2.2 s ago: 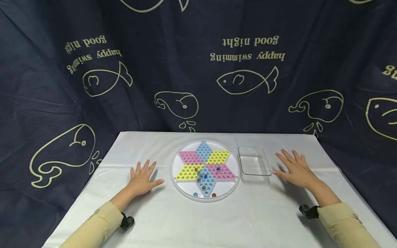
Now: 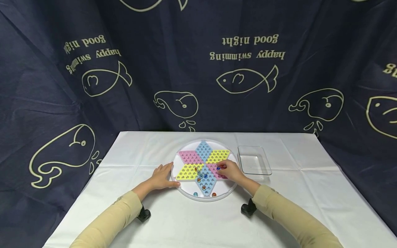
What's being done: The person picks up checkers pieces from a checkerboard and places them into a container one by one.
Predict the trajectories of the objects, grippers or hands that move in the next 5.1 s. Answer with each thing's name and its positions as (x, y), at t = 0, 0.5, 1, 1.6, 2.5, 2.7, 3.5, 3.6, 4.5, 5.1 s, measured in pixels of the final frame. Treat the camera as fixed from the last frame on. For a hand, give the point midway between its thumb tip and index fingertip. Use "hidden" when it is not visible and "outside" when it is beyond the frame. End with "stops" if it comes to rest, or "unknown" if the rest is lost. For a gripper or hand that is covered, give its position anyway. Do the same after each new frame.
blue glass marble: (218, 168) (218, 168) (218, 168) (219, 163) (232, 151) (236, 149) (252, 152) (254, 153) (245, 175) (245, 175)
right hand: (221, 169) (220, 169) (220, 170) (221, 165) (234, 151) (239, 149) (255, 153) (256, 153) (257, 152) (236, 153)

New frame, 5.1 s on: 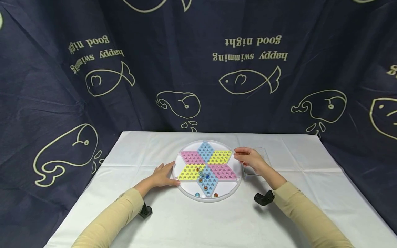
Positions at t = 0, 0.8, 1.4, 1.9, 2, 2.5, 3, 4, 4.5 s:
blue glass marble: (208, 176) (208, 176) (208, 176) (208, 176) (208, 176) (207, 175) (207, 174) (220, 158) (232, 153)
right hand: (238, 154) (218, 165) (211, 173) (209, 176) (209, 176) (209, 178) (209, 176) (222, 159) (235, 153)

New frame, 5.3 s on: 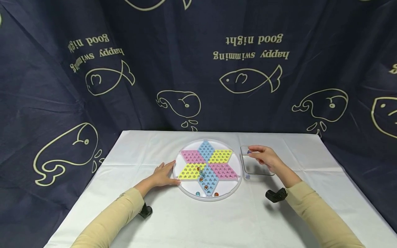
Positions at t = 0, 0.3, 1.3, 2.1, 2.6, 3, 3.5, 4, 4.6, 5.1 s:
blue glass marble: (249, 152) (255, 153) (256, 177) stops
right hand: (251, 152) (257, 153) (261, 155) (236, 157) (224, 161) (215, 167) (208, 173) (205, 177) stops

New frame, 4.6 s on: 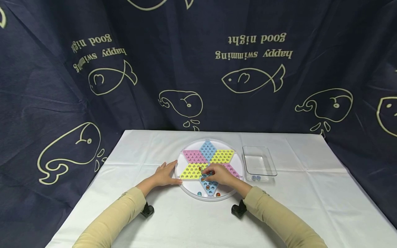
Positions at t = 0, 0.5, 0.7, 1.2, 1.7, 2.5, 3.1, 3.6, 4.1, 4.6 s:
blue glass marble: (205, 175) (205, 175) (206, 174) (210, 167) (215, 161) (227, 151) (241, 147) (252, 148) (262, 150) (267, 154)
right hand: (207, 178) (208, 178) (209, 176) (213, 169) (218, 163) (230, 152) (244, 149) (254, 149) (264, 151) (269, 155)

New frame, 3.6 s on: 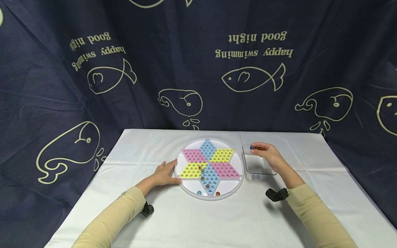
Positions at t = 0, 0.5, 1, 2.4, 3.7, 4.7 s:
blue glass marble: (252, 147) (262, 150) (267, 153) (249, 176) stops
right hand: (254, 148) (264, 150) (269, 154) (268, 154) (229, 157) (211, 165)

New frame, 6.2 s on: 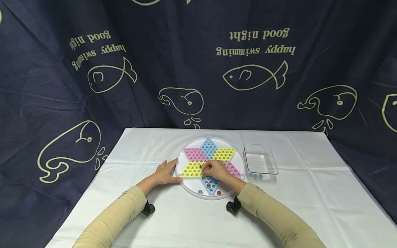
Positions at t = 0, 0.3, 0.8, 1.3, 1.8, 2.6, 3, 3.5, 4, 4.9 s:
blue glass marble: (203, 170) (204, 169) (207, 165) (213, 158) (222, 152) (242, 144) (253, 143) (265, 145) (271, 148) (251, 167)
right hand: (206, 172) (207, 172) (210, 167) (216, 161) (225, 154) (246, 145) (256, 143) (268, 146) (274, 149) (274, 150)

